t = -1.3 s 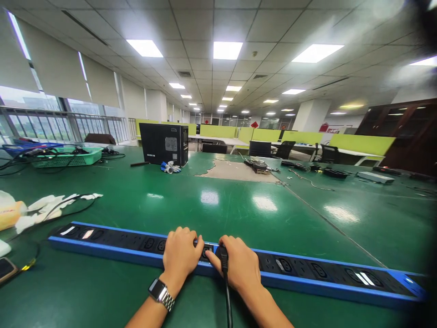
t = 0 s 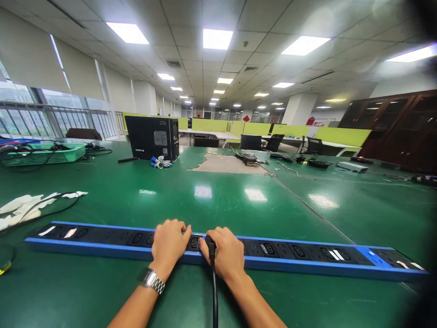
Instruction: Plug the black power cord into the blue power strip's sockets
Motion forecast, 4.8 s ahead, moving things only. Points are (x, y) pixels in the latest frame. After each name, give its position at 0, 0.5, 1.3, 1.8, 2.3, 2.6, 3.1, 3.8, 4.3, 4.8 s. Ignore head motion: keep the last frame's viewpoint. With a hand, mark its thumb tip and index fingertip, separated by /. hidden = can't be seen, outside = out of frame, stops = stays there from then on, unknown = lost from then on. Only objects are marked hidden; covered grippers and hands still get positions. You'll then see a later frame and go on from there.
black power cord with plug: (212, 251) (212, 252) (271, 249) (264, 256) (269, 262) (270, 269) (263, 254) (264, 251) (226, 246) (214, 251)
left hand: (189, 224)/(184, 234) (188, 225)/(184, 235) (188, 225)/(184, 235) (189, 225)/(184, 235) (189, 226)/(185, 235) (188, 226)/(185, 234) (225, 235)/(220, 239) (225, 235)/(221, 240) (155, 219)/(155, 214) (178, 231)/(180, 227)
right hand: (204, 237)/(207, 241) (205, 237)/(208, 242) (252, 235)/(253, 238) (250, 249)/(248, 240) (238, 226)/(243, 242) (240, 228)/(247, 243) (265, 246)/(258, 237) (248, 238)/(254, 241) (211, 235)/(214, 239) (212, 250)/(207, 229)

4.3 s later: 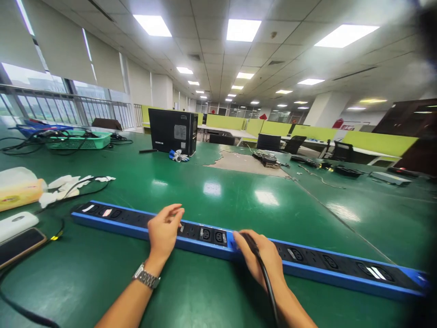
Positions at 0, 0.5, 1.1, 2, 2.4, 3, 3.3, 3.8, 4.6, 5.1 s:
black power cord with plug: (253, 247) (240, 250) (241, 262) (238, 258) (240, 259) (239, 250) (241, 254) (239, 259) (240, 256) (243, 267)
left hand: (185, 211)/(183, 206) (205, 225)/(205, 222) (207, 231)/(204, 226) (251, 253)/(239, 243) (246, 244)/(240, 240) (248, 250)/(239, 240) (241, 246)/(237, 243) (245, 246)/(244, 244) (242, 247)/(246, 247) (252, 244)/(242, 238)
right hand: (239, 234)/(239, 238) (239, 249)/(232, 227) (218, 221)/(223, 233) (247, 226)/(248, 240) (247, 227)/(248, 241) (246, 227)/(248, 242) (246, 226)/(247, 240) (245, 226)/(245, 240) (244, 227)/(247, 244) (243, 227)/(247, 245)

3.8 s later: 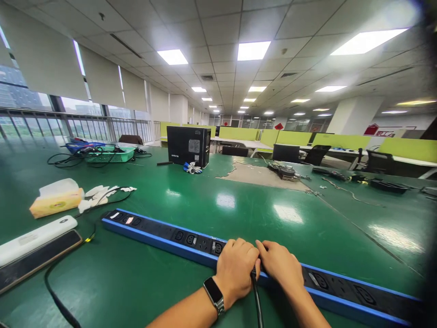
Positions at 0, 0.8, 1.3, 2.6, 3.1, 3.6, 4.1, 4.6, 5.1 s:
black power cord with plug: (253, 276) (253, 273) (257, 285) (256, 298) (255, 290) (253, 278) (251, 265) stops
left hand: (258, 262)/(258, 260) (256, 262)/(260, 264) (266, 260)/(255, 253) (256, 260)/(252, 254) (254, 253)/(252, 250) (247, 253)/(248, 246) (227, 250)/(232, 242) stops
right hand: (259, 241)/(260, 256) (258, 241)/(261, 260) (257, 242)/(262, 262) (256, 250)/(253, 261) (254, 246)/(256, 264) (255, 245)/(256, 261) (254, 267)/(245, 253) (241, 253)/(247, 252) (242, 252)/(247, 252)

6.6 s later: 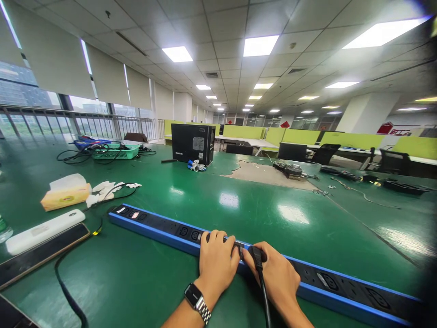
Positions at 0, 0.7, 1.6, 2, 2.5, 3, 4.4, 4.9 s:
black power cord with plug: (257, 260) (258, 261) (258, 260) (257, 262) (276, 272) (261, 271) (203, 246) (200, 264)
left hand: (236, 246)/(237, 241) (236, 247)/(236, 240) (236, 247)/(236, 239) (236, 247)/(236, 240) (235, 245)/(237, 237) (272, 290)/(274, 269) (197, 239)/(212, 231) (240, 239)/(223, 240)
right hand: (247, 249)/(252, 255) (247, 250)/(253, 250) (245, 250)/(247, 250) (249, 249)/(250, 248) (251, 251)/(254, 252) (258, 258)/(253, 240) (251, 248)/(251, 249) (253, 248)/(252, 250)

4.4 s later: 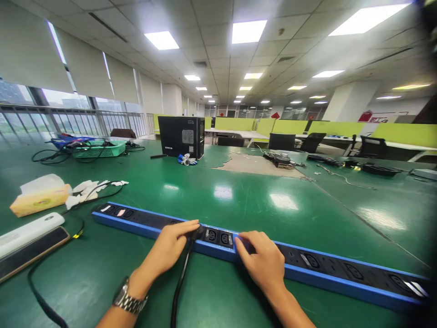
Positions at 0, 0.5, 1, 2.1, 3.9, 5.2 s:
black power cord with plug: (191, 240) (190, 257) (192, 262) (198, 236) (248, 249) (245, 247)
left hand: (185, 233)/(200, 223) (228, 229)/(212, 232) (229, 227)/(213, 229) (194, 197)/(201, 209) (205, 211)/(201, 227) (206, 217)/(204, 225)
right hand: (238, 237)/(239, 238) (241, 236)/(241, 239) (238, 235)/(240, 237) (191, 232)/(194, 227) (245, 255)/(239, 234) (246, 230)/(238, 231)

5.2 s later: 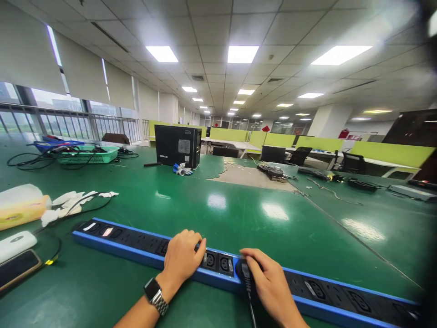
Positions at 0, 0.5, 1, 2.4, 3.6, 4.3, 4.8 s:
black power cord with plug: (247, 275) (246, 277) (311, 282) (306, 286) (313, 297) (314, 294) (266, 272)
right hand: (248, 255)/(237, 255) (235, 267)/(238, 257) (284, 255)/(279, 258) (290, 264)/(285, 270) (290, 286)/(290, 270) (289, 280)/(290, 272) (252, 255)/(252, 253)

